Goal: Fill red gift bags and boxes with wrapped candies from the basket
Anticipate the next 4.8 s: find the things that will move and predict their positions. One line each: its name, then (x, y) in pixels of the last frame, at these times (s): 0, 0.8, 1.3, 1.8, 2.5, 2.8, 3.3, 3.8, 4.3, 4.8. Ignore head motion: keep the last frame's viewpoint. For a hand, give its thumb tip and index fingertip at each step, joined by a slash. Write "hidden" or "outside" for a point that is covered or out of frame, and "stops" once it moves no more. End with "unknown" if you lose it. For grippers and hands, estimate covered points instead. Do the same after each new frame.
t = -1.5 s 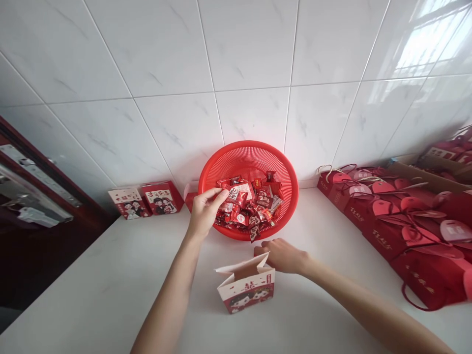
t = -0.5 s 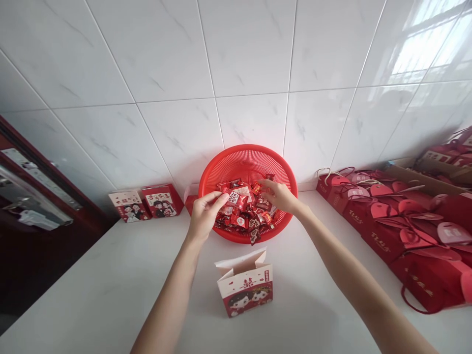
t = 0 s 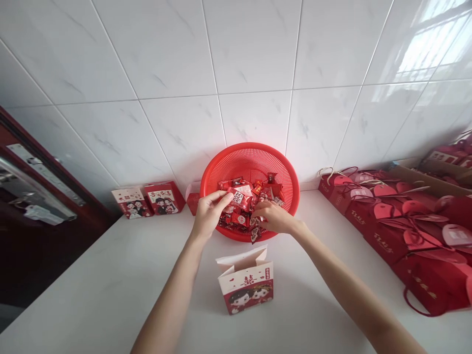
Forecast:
maroon candy with white label: hidden hidden (265, 189) (260, 191) (260, 192) (251, 203) (243, 196) (237, 194) (235, 193) (239, 196)
left hand: (237, 195)/(233, 197) (236, 193)/(232, 197) (236, 200)/(232, 206) (240, 211)/(235, 210) (243, 199)/(242, 203) (242, 196)/(241, 197) (240, 195)/(234, 197) (234, 193)/(228, 196) stops
right hand: (260, 221)/(250, 220) (255, 209)/(254, 209) (272, 183)/(273, 195) (268, 186)/(272, 198) (267, 190)/(265, 195) (257, 205)/(254, 206) (268, 195)/(265, 192) (258, 219)/(261, 213) (266, 194)/(267, 200) (270, 188)/(271, 195)

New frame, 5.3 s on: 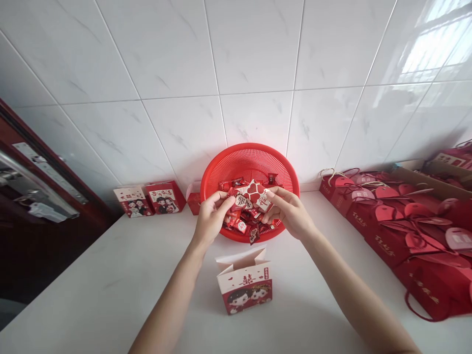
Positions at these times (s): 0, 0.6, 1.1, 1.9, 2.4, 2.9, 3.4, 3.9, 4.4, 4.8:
heart-patterned snack packet: (257, 195) (254, 205) (255, 204) (260, 209) (257, 205) (258, 204) (262, 201) (262, 201) (272, 206) (266, 216)
left hand: (239, 197)/(233, 201) (238, 208)/(244, 210) (249, 208)/(245, 221) (252, 209)/(239, 226) (248, 206)/(237, 223) (248, 205)/(236, 223) (250, 206)/(245, 220) (252, 210)/(250, 223) (252, 209)/(250, 221) (250, 208)/(252, 219)
right hand: (264, 195)/(266, 198) (256, 211)/(261, 205) (254, 213)/(259, 207) (251, 218)/(256, 210) (251, 216)/(256, 209) (252, 217)/(257, 211) (256, 215)/(259, 207) (256, 207)/(259, 205) (268, 206)/(269, 202) (277, 208)/(263, 197)

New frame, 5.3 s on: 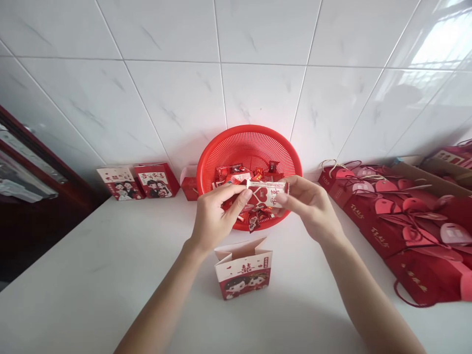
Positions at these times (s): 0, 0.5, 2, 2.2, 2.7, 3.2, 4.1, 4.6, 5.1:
cartoon couple gift bag: (244, 270) (244, 270) (244, 270) (244, 270) (244, 270) (244, 270) (246, 278) (254, 285) (254, 285)
heart-patterned snack packet: (266, 195) (270, 191) (269, 190) (267, 205) (257, 207) (242, 246) hidden hidden hidden
handful of wrapped candies: hidden hidden hidden hidden hidden (200, 222) (213, 237) (213, 216) (225, 212)
maroon candy with white label: hidden hidden hidden hidden hidden (217, 223) (229, 220) (236, 219) (260, 218)
left hand: (250, 193)/(252, 195) (252, 191)/(254, 192) (249, 191)/(244, 211) (247, 190)/(230, 219) (251, 205)/(241, 222) (221, 228)/(220, 212) (229, 245)/(234, 247) (229, 222)/(237, 210) (244, 225)/(246, 191)
right hand: (280, 191)/(275, 192) (278, 196)/(280, 190) (278, 197)/(281, 195) (282, 208)/(276, 206) (275, 211)/(271, 192) (263, 240)/(239, 250) (257, 245)/(238, 251) (254, 224)/(251, 204) (254, 225)/(257, 204)

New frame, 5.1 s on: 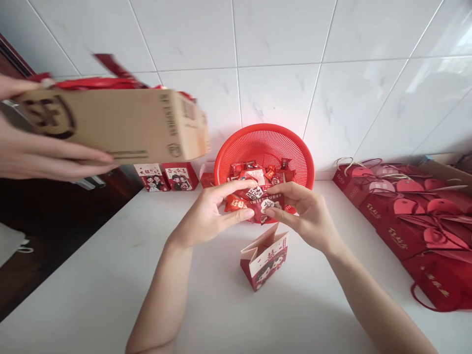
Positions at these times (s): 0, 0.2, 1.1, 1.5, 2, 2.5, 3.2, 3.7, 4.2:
cartoon couple gift bag: (265, 260) (265, 260) (265, 260) (265, 260) (265, 260) (265, 260) (265, 260) (269, 269) (270, 266)
handful of wrapped candies: (240, 200) (233, 203) (233, 227) (242, 234) (238, 222) (239, 215) (258, 203) (277, 197) (277, 229)
maroon candy with white label: (270, 206) (284, 208) (260, 231) (265, 231) (264, 244) hidden hidden hidden hidden
left hand: (256, 211)/(258, 183) (244, 207)/(253, 193) (246, 230)/(254, 230) (252, 243)/(257, 236) (241, 225)/(252, 226) (251, 220)/(256, 208) (256, 211)/(268, 188) (264, 248)/(259, 213) (256, 231)/(259, 230)
right hand: (265, 211)/(268, 194) (280, 217)/(278, 198) (271, 226)/(260, 231) (266, 231)/(257, 232) (267, 236)/(257, 247) (264, 236)/(259, 227) (266, 208)/(263, 193) (281, 199)/(281, 188) (277, 237)/(267, 225)

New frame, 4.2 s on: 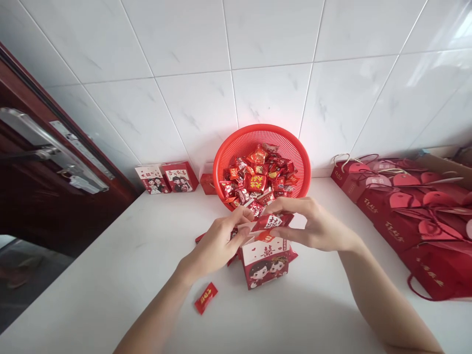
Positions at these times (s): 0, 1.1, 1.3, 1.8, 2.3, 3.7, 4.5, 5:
cartoon couple gift bag: (265, 260) (261, 262) (261, 262) (260, 259) (259, 257) (305, 312) outside outside
handful of wrapped candies: (271, 224) (265, 245) (261, 242) hidden hidden hidden hidden hidden
left hand: (253, 227)/(256, 226) (257, 263)/(266, 225) (257, 265)/(269, 228) (255, 252)/(262, 225) (250, 236)/(260, 213) (278, 266)/(287, 266) (291, 294)/(298, 300) (224, 251)/(227, 242)
right hand: (272, 231)/(261, 221) (261, 236)/(252, 232) (266, 241)/(251, 237) (270, 231)/(263, 214) (275, 247)/(265, 214) (314, 267)/(309, 264) outside outside

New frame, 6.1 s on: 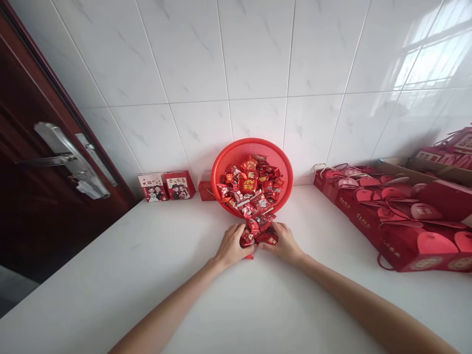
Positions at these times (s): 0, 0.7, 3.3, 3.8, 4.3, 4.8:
right hand: (258, 243)/(263, 229) (259, 236)/(261, 229) (280, 222)/(278, 222) (279, 222)/(278, 222) (283, 222)/(282, 221) (283, 229)/(279, 222)

